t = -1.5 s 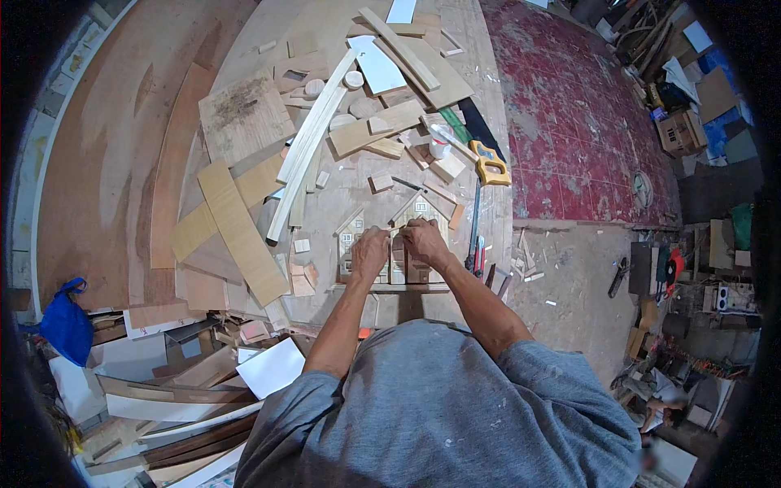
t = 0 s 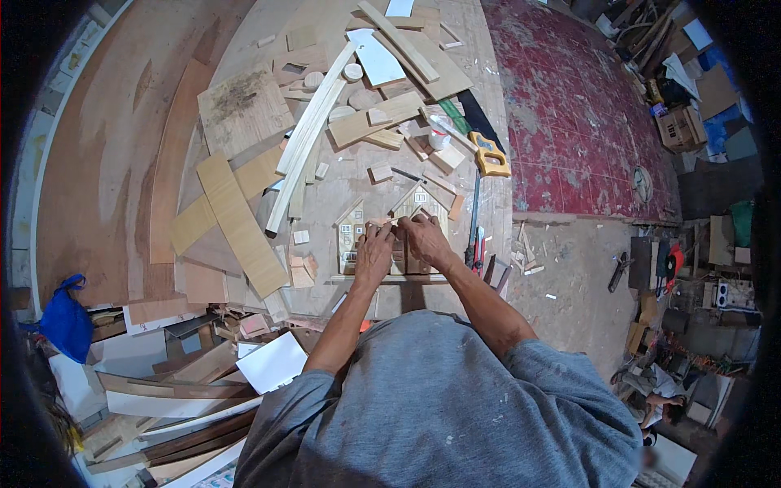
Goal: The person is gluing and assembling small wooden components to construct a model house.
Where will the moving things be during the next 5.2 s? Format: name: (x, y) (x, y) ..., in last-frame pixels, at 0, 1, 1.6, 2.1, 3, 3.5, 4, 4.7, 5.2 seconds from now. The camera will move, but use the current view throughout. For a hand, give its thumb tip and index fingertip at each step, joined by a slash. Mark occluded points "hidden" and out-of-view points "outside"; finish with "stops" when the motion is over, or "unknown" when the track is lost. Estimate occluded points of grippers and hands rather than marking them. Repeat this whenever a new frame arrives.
left hand: (387, 246)/(389, 237) (388, 250)/(389, 242) (388, 247)/(388, 242) (383, 242)/(386, 235) (390, 229)/(392, 230) (390, 227)/(393, 229) (391, 227)/(393, 229) (382, 234)/(385, 230) (377, 239)/(376, 235)
right hand: (410, 236)/(402, 224) (409, 236)/(403, 224) (411, 235)/(402, 221) (451, 225)/(446, 206) (467, 244)/(464, 227) (467, 250)/(464, 232) (467, 255)/(464, 238) (469, 260)/(467, 243) (477, 270)/(480, 261)

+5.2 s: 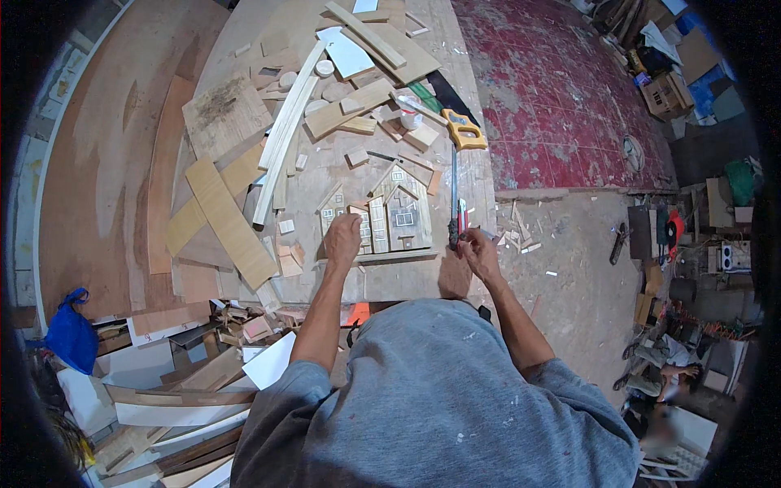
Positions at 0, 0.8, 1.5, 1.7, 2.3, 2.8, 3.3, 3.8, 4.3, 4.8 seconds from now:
small thin wooden strip: hidden hidden hidden hidden (366, 264) (417, 236) (399, 221) (365, 185) (363, 174) (382, 164)
wooden glue applicator stick: (422, 110) (422, 110) (422, 110) (422, 110) (422, 110) (422, 110) (422, 110) (403, 103) (407, 99) (424, 109)
left hand: (360, 221)/(358, 218) (368, 234)/(365, 230) (307, 315)/(305, 312) (315, 334)/(315, 333) (367, 266)/(364, 261) (414, 235)/(419, 234) (399, 224)/(399, 221) (360, 189)/(359, 181) (361, 180)/(355, 168) (383, 173)/(375, 155)
right hand: (463, 243)/(466, 234) (505, 282)/(507, 288) (422, 206)/(421, 203) (411, 207)/(412, 205) (413, 215)/(411, 212) (424, 241)/(420, 236) (440, 158)/(437, 143) (417, 110)/(406, 100) (415, 108)/(407, 103) (406, 165)/(390, 150)

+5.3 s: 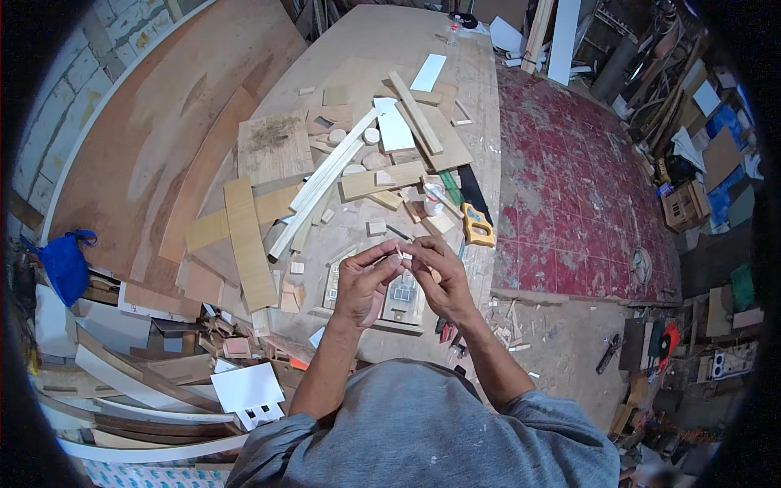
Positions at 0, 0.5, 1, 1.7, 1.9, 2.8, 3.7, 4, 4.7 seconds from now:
small thin wooden strip: (400, 253) (405, 257) (406, 263) (368, 273) (379, 274) (380, 272) stops
left hand: (394, 261)/(396, 243) (397, 260)/(401, 248) (399, 265)/(402, 256) (362, 274)/(363, 270) (371, 276)/(372, 273) (372, 277)/(369, 274) (371, 278)/(369, 274) (370, 277)/(369, 275) (374, 284)/(379, 272)
right hand: (413, 268)/(402, 245) (431, 274)/(415, 257) (433, 287)/(418, 263) (457, 306)/(449, 284) (474, 314)/(467, 290) (480, 316)/(476, 294) (476, 319)/(471, 295) (471, 320)/(465, 297) (438, 319)/(431, 302)

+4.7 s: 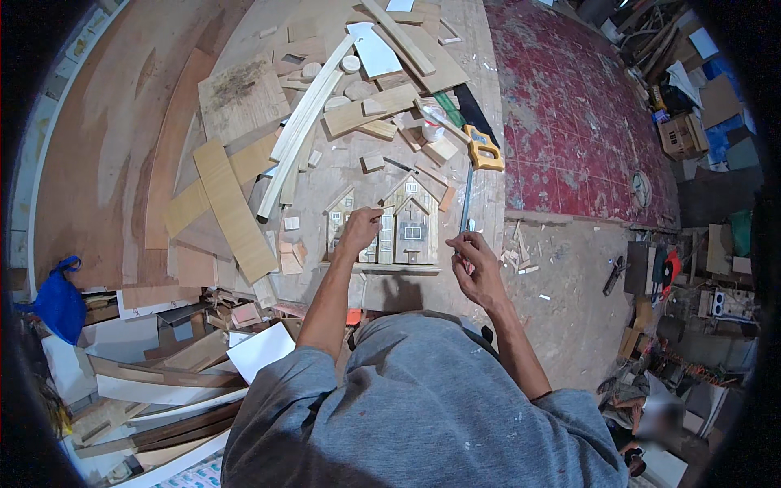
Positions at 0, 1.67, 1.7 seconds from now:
right hand: (459, 260)/(450, 242) (404, 238)/(399, 230) (404, 238)/(400, 230)

